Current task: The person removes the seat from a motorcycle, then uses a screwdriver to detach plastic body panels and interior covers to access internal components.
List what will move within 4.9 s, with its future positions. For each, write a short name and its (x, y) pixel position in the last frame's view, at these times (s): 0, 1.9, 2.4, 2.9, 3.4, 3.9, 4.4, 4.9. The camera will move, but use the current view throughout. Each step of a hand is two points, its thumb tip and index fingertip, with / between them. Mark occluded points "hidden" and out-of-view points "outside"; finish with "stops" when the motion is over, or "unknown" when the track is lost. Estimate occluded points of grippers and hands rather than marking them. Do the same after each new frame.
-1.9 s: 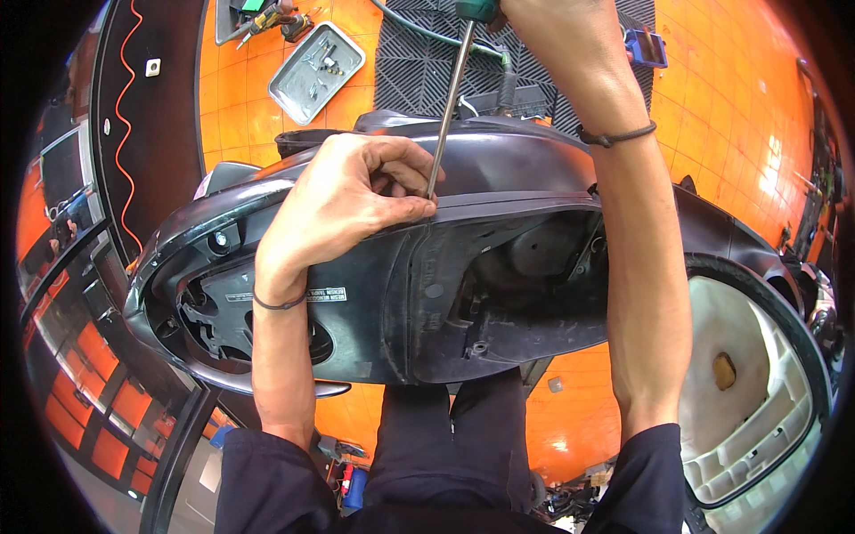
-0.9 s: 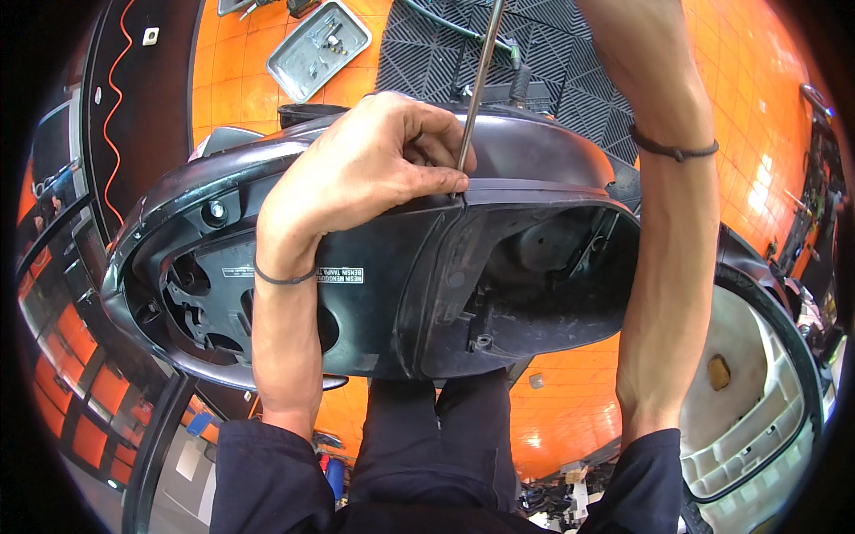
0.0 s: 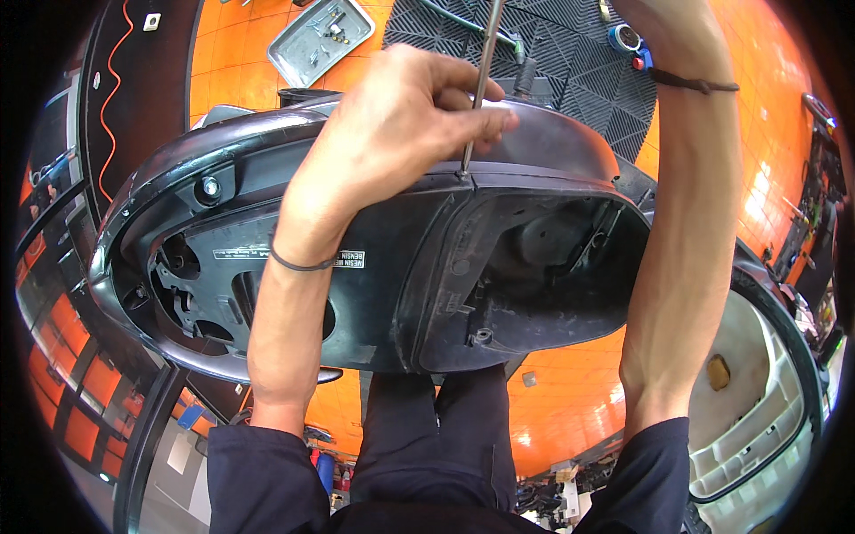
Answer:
green-handled screwdriver: (486, 60) (482, 74) (476, 64) (500, 65) (589, 389) (553, 413) (558, 417) (588, 445)
left hand: (510, 102)/(495, 113) (497, 118)/(484, 114) (491, 108)/(493, 110) (502, 104)/(507, 72) (517, 289)/(520, 279) (496, 266)/(496, 259) (513, 284)/(508, 277) (568, 421)/(571, 407)

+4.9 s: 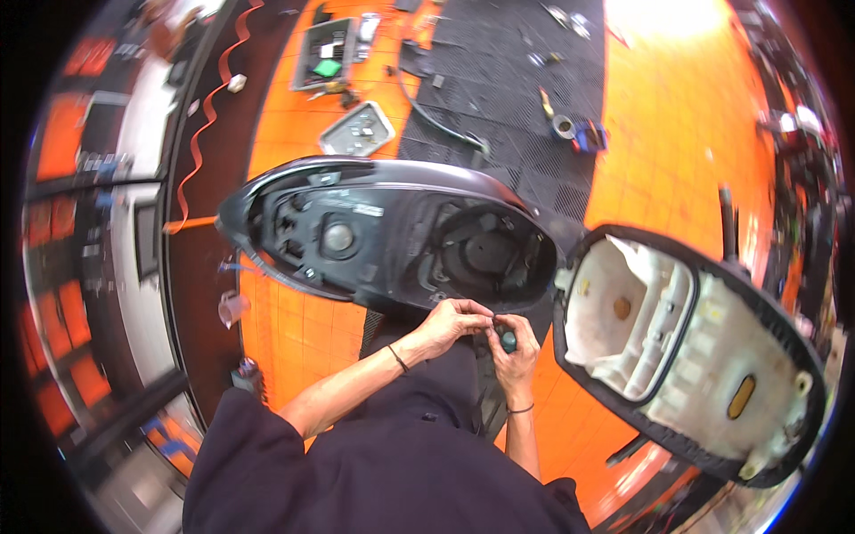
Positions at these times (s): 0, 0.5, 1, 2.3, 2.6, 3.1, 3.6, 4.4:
green-handled screwdriver: (508, 340) (466, 328) (388, 294) (360, 272) (357, 280) (351, 282) (335, 281) (329, 250)
left hand: (489, 317)/(492, 313) (442, 312)/(448, 306) (352, 278)/(357, 271) (319, 230)/(327, 229) (318, 225)/(323, 225) (314, 224)/(320, 223) (317, 223)/(322, 222) (319, 205)/(329, 197)
right hand: (492, 330)/(503, 318) (448, 320)/(448, 311) (375, 284)/(375, 277) (348, 299)/(363, 290) (355, 312)/(371, 301) (344, 315)/(361, 304) (314, 323)/(309, 310) (303, 284)/(298, 267)

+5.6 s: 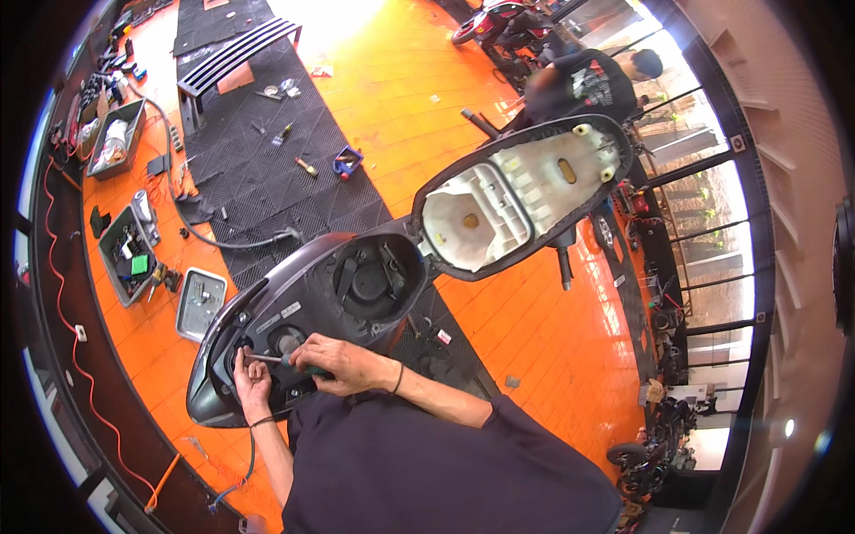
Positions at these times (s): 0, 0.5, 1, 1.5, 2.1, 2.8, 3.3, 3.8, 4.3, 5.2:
green-handled screwdriver: (287, 359) (299, 356) (299, 353) (287, 355) (266, 347) (254, 348) (251, 338) (240, 346) (232, 347) (291, 360)
left hand: (236, 348)/(243, 347) (242, 349)/(249, 352) (246, 348)/(255, 350) (247, 356)/(250, 349) (249, 353)/(258, 338) (244, 340)/(253, 338) (251, 345)/(263, 338) (288, 378)/(280, 362) (278, 386)/(283, 378) (251, 382)/(253, 372)
right hand: (322, 378)/(305, 368) (326, 373)/(311, 365) (325, 367)/(312, 359) (309, 371)/(292, 364) (264, 358)/(260, 341) (246, 369)/(249, 350) (238, 352)/(239, 331) (243, 343)/(243, 314) (230, 353)/(235, 323) (306, 337)/(309, 329)

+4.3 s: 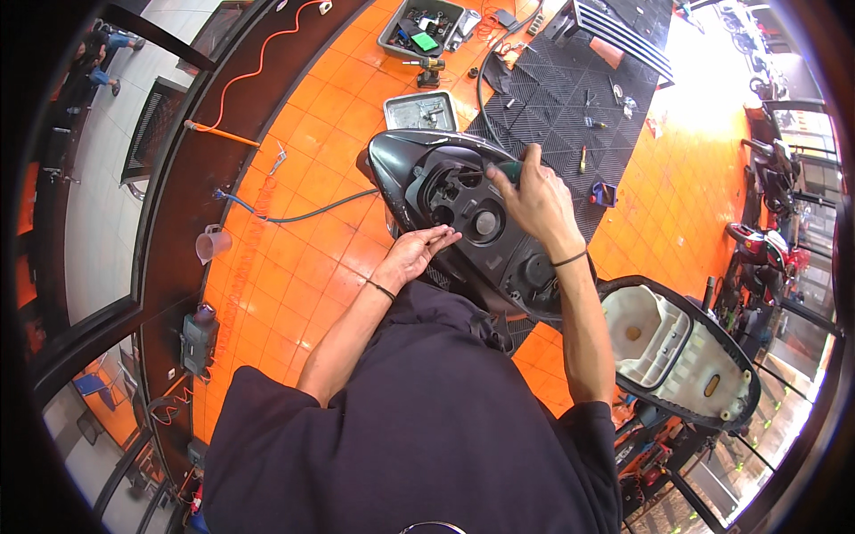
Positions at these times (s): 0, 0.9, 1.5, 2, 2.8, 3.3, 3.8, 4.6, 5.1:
green-handled screwdriver: (500, 171) (514, 236) (521, 246) (498, 246) (474, 219) (482, 229) (483, 220) (413, 190) (558, 334)
left hand: (440, 228)/(449, 229) (430, 198)/(441, 197) (442, 198)/(450, 198) (434, 209)/(443, 204) (435, 207)/(449, 199) (461, 204)/(475, 207) (458, 200)/(473, 206) (422, 182)/(440, 186) (494, 216)/(479, 244)
right hand: (496, 170)/(524, 167) (552, 244)/(553, 243) (553, 262)/(553, 259) (513, 272)/(522, 250) (479, 233)/(492, 216) (493, 253)/(495, 233) (490, 237)/(507, 228) (432, 211)/(449, 201) (551, 337)/(567, 330)

